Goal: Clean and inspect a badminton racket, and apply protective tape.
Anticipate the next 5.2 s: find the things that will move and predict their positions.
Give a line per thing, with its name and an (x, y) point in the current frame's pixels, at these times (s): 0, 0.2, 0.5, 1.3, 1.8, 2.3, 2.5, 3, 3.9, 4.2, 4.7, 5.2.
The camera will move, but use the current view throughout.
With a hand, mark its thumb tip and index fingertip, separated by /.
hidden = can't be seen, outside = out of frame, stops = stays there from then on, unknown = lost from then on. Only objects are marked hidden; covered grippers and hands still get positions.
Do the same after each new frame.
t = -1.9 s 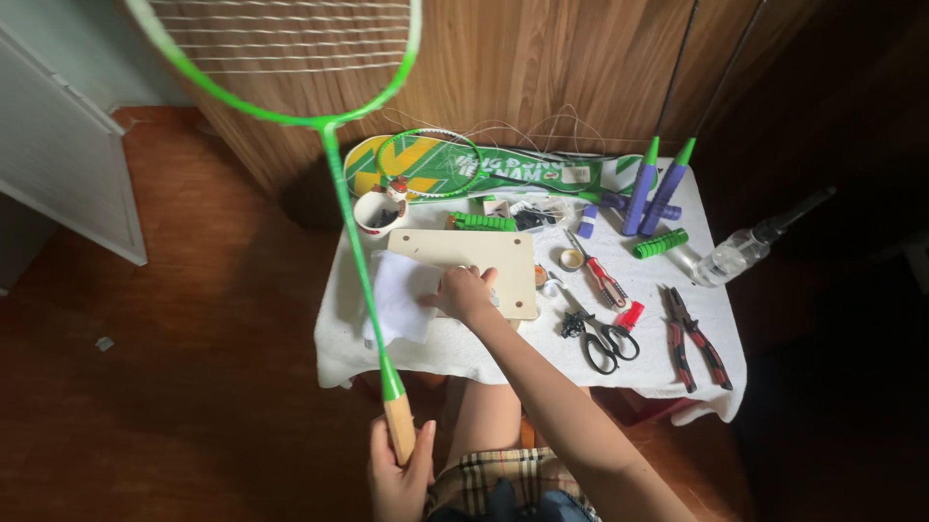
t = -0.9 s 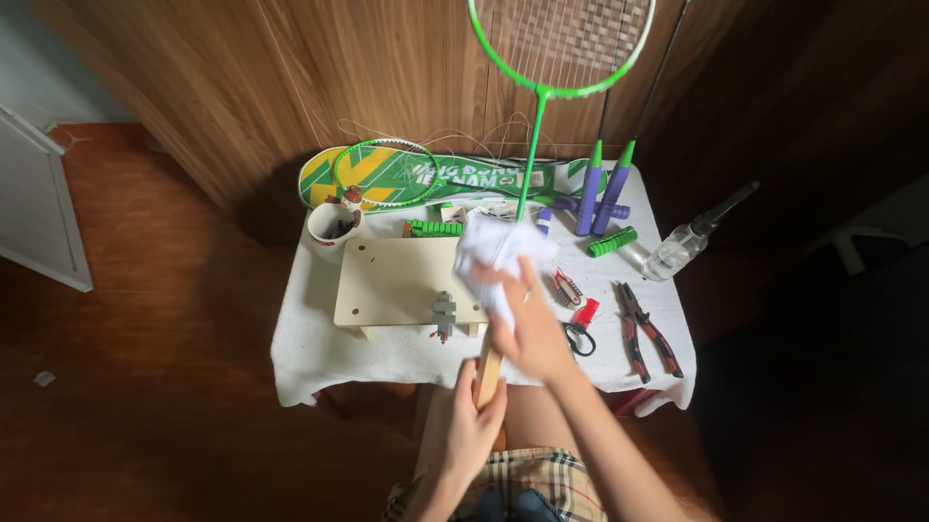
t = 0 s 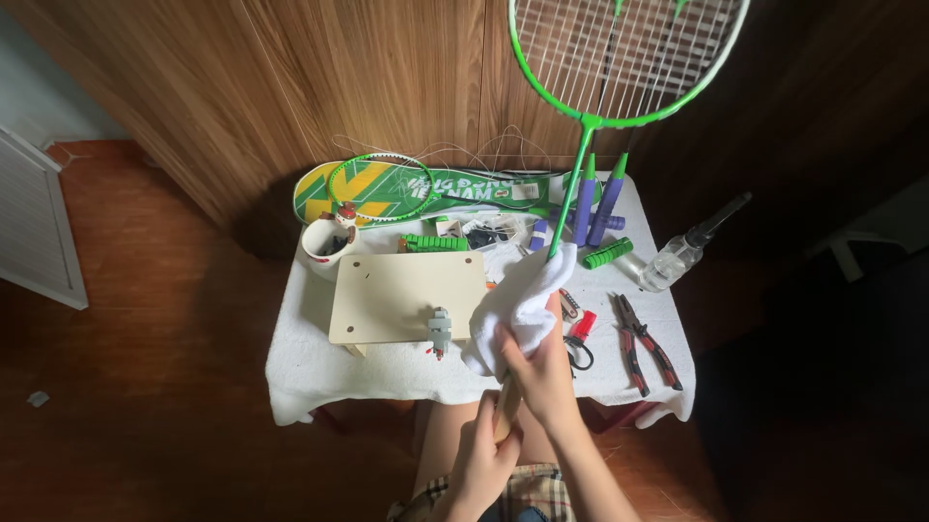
green and white badminton racket with wooden handle: (589, 128) (575, 161) (567, 183) (565, 194) (521, 182) (452, 119) (520, 165) (536, 180) (543, 153) (581, 187) (563, 212) (538, 205)
white cloth: (520, 307) (530, 260) (538, 240) (527, 276) (479, 296) (409, 390) (474, 274) (459, 352) (459, 355) (533, 272) (517, 295) (574, 297)
left hand: (517, 425)/(507, 400) (507, 441)/(495, 418) (497, 453)/(490, 433) (489, 456)/(488, 445) (472, 457)/(464, 456) (440, 438)/(427, 419) (457, 443)/(440, 437) (452, 442)/(438, 419) (472, 436)/(448, 404) (479, 470)/(458, 431) (485, 459)/(468, 435) (462, 445)/(450, 435)
right hand: (501, 331)/(540, 274) (528, 268)/(537, 242) (544, 234)/(537, 228) (528, 274)/(523, 255) (489, 318)/(484, 298) (420, 439)/(403, 396) (470, 303)/(486, 250) (465, 387)/(459, 336) (470, 376)/(466, 359) (560, 263)/(525, 247) (544, 283)/(535, 269) (538, 339)/(534, 323)

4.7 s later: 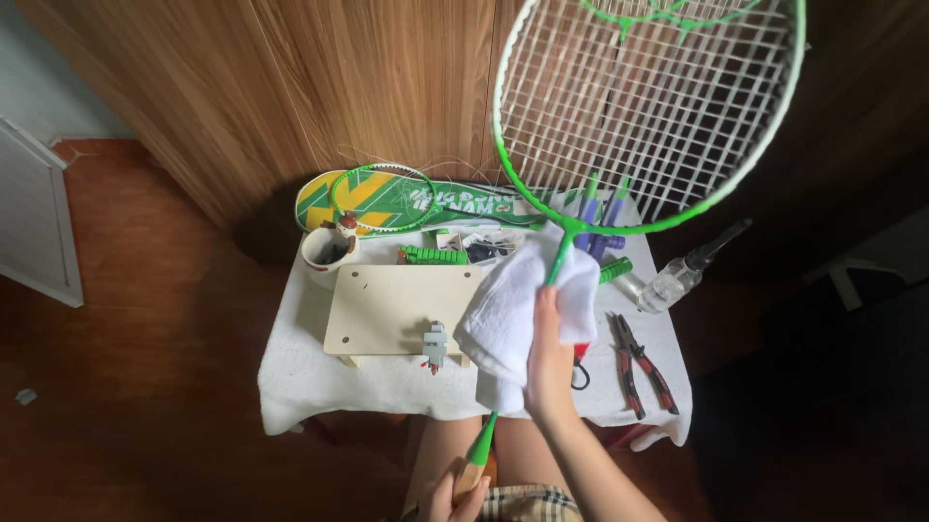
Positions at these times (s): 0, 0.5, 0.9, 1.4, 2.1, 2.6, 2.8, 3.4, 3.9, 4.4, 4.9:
green and white badminton racket with wooden handle: (572, 229) (547, 221) (540, 245) (529, 304) (464, 328) (485, 391) (488, 411) (499, 403) (487, 348) (455, 343) (484, 338)
white cloth: (525, 312) (583, 317) (558, 247) (653, 251) (635, 286) (648, 240) (652, 199) (605, 265) (610, 306) (599, 312) (588, 304)
left hand: (483, 476)/(467, 450) (460, 460)/(448, 449) (444, 479)/(433, 472) (412, 498)/(399, 493) (427, 460)/(435, 488) (413, 496)/(410, 491) (400, 502)/(396, 496) (396, 494)/(387, 493) (410, 464)/(413, 468) (391, 461)/(395, 467) (425, 456)/(425, 451)
right hand: (553, 301)/(544, 286) (544, 357)/(540, 340) (539, 276)/(545, 240) (683, 235)/(644, 229) (641, 303)/(625, 272) (664, 254)/(661, 234) (675, 221)/(673, 195) (627, 279)/(612, 255) (586, 317)/(611, 288) (616, 306)/(604, 288) (658, 309)/(600, 285)

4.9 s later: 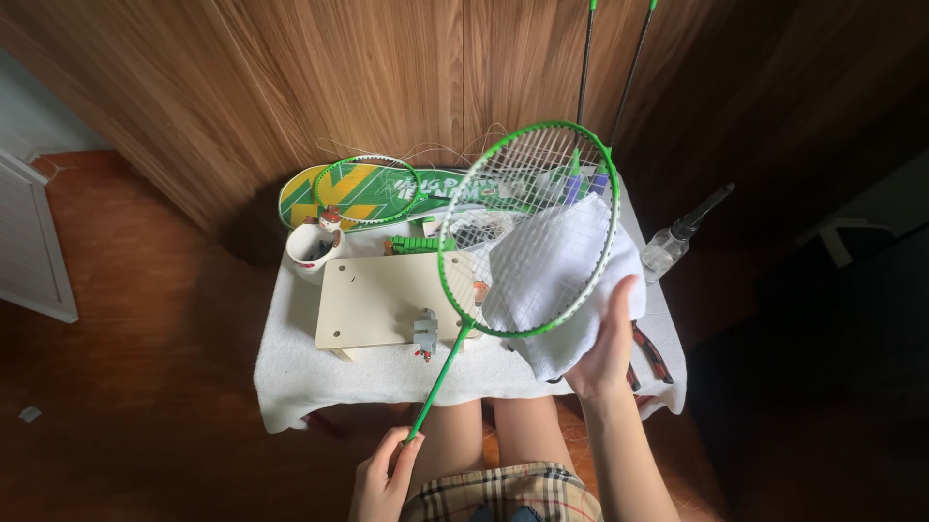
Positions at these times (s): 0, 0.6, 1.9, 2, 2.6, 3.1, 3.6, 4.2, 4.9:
green and white badminton racket with wooden handle: (469, 325) (487, 317) (470, 323) (469, 324) (470, 345) (495, 354) (403, 339) (474, 325) (495, 383)
white cloth: (563, 283) (577, 301) (560, 221) (585, 225) (587, 206) (540, 244) (588, 252) (523, 304) (612, 222)
left hand: (417, 443)/(417, 439) (442, 455)/(458, 460) (434, 451)/(447, 459) (424, 449)/(438, 459) (424, 460)/(433, 463) (422, 462)/(419, 452) (389, 485)/(398, 483) (420, 442)/(426, 444) (402, 478)/(405, 478)
right hand: (628, 282)/(575, 263) (604, 293)/(582, 280) (533, 249)/(545, 208) (588, 223)/(577, 207) (585, 209)/(579, 197) (516, 275)/(512, 244) (618, 219)/(589, 217) (572, 275)/(522, 272) (561, 210)/(552, 180)

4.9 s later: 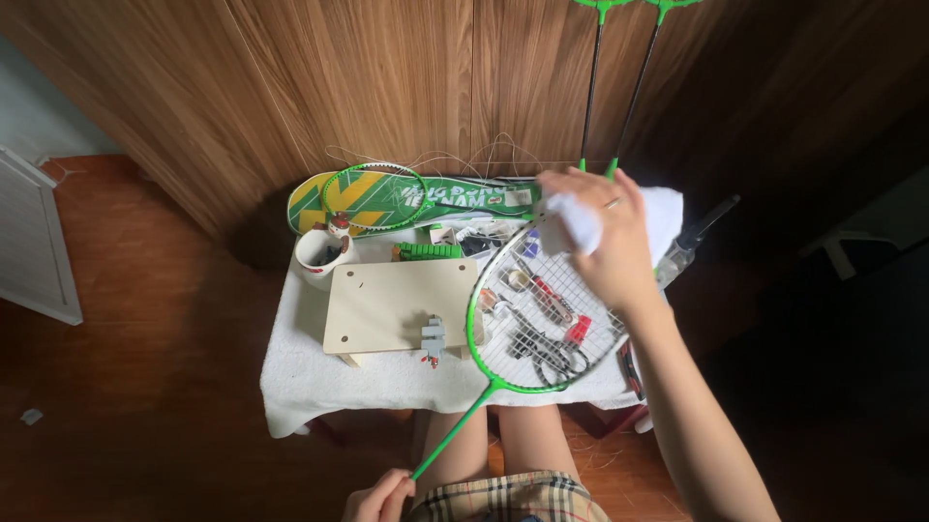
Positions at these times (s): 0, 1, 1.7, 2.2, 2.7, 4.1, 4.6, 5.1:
green and white badminton racket with wooden handle: (495, 384) (481, 289) (556, 241) (528, 174) (520, 171) (381, 147) (419, 169) (172, 217)
white cloth: (610, 222) (495, 327) (523, 314) (454, 368) (453, 380) (411, 399) (384, 328) (388, 289)
left hand: (402, 480)/(405, 479) (453, 414)/(464, 427) (491, 456)/(494, 461) (481, 438)/(468, 426) (466, 442)/(448, 409) (402, 451)/(385, 423) (408, 455)/(395, 432) (338, 488)/(329, 482)
right hand: (560, 210)/(551, 181) (575, 304)/(531, 291) (553, 273)/(532, 263) (462, 390)/(462, 389) (454, 431)/(429, 396) (401, 425)/(402, 391) (396, 381)/(380, 334) (419, 240)/(392, 253)

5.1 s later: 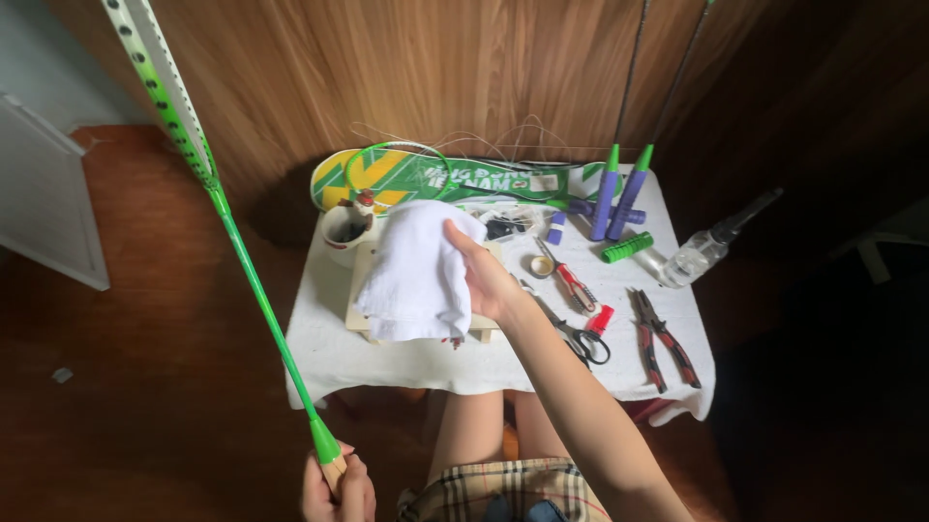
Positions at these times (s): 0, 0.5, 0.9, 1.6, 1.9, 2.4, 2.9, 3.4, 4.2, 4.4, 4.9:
green and white badminton racket with wooden handle: (215, 188) (339, 184) (512, 178) (490, 182) (497, 173) (551, 75) (563, 52) (651, 37) (590, 25) (562, 26) (546, 30)
black tape roll with orange core: (510, 286) (510, 286) (510, 286) (575, 278) (610, 305) (601, 307) (651, 339) (699, 336) (669, 292) (644, 294) (604, 294)
left hand: (360, 464)/(352, 457) (393, 452)/(383, 451) (469, 460)/(478, 440) (471, 433)/(486, 399) (461, 415)/(485, 389) (521, 345)/(518, 329) (563, 301)/(545, 288) (575, 305)/(564, 300) (587, 327)/(562, 311) (567, 319)/(548, 310) (556, 328)/(541, 318)
right hand: (452, 225)/(424, 237) (488, 258)/(485, 240) (531, 287)/(528, 274) (558, 289)/(572, 281) (588, 324)/(608, 297) (584, 344)/(610, 281) (608, 374)/(638, 312) (634, 375)/(665, 317) (593, 357)/(618, 298) (576, 355)/(596, 298) (563, 342)/(568, 289)

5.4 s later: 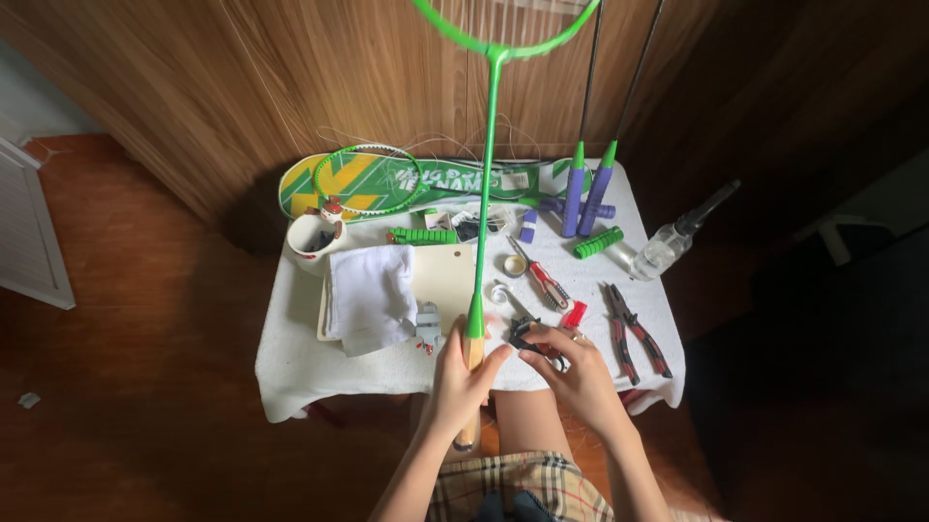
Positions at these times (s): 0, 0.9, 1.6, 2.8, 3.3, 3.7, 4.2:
green and white badminton racket with wooden handle: (496, 55) (522, 256) (495, 253) (496, 266) (497, 268) (500, 270) (489, 280)
black tape roll with orange core: (528, 338) (513, 326) (529, 297) (524, 293) (525, 295) stops
left hand: (503, 347)/(487, 319) (477, 435)/(475, 411) (479, 320)/(485, 310) (483, 292)/(495, 300) (478, 289)/(492, 308) (489, 306)/(475, 282) (485, 320)/(476, 292)
right hand: (522, 357)/(526, 338) (510, 307)/(504, 314) (526, 297)/(519, 292) (505, 300)/(503, 285) (506, 301)/(503, 284) (504, 298)/(501, 279) (502, 307)/(500, 293)

